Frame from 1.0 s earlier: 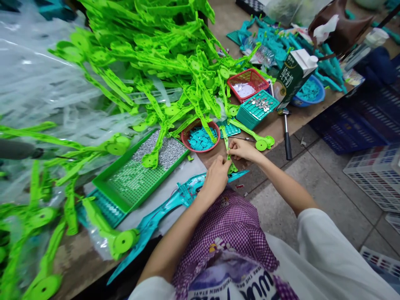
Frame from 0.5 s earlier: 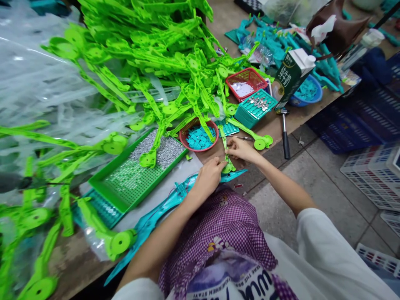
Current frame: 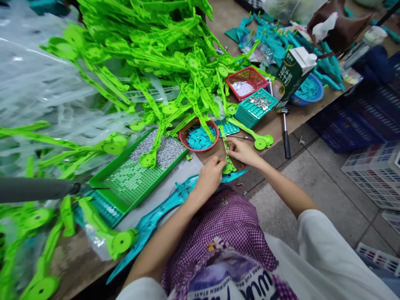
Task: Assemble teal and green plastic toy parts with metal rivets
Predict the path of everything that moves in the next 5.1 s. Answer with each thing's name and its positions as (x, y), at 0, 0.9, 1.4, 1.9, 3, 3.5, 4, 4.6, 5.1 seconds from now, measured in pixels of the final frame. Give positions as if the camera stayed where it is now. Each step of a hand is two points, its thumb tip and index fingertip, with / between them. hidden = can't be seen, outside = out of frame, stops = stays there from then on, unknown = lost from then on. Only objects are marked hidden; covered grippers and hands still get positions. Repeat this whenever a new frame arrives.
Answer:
long teal plastic toy body: (182, 193) (182, 192) (180, 192) (177, 195) (188, 202) (187, 202) (189, 203) stops
left hand: (219, 168)/(227, 164) (214, 168)/(222, 163) (212, 169)/(221, 163) (212, 172)/(216, 169) (203, 174)/(210, 174) (202, 173)/(208, 177) (203, 178)/(211, 179) stops
right hand: (227, 153)/(224, 143) (224, 157)/(220, 144) (225, 158)/(221, 147) (222, 166)/(219, 164) (212, 174)/(212, 175) (212, 173)/(214, 174) (232, 154)/(227, 153) (226, 154)/(226, 153) (226, 154)/(229, 154)

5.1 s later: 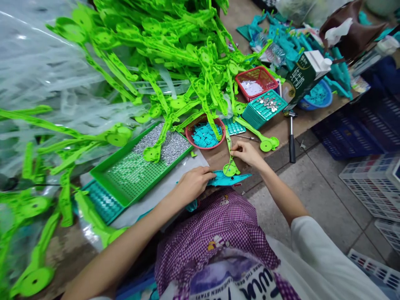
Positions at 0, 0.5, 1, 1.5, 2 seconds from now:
right hand: (231, 153)/(234, 153) (231, 152)/(234, 152) (232, 152)/(233, 152) (231, 152)/(233, 152) (226, 155)/(224, 156)

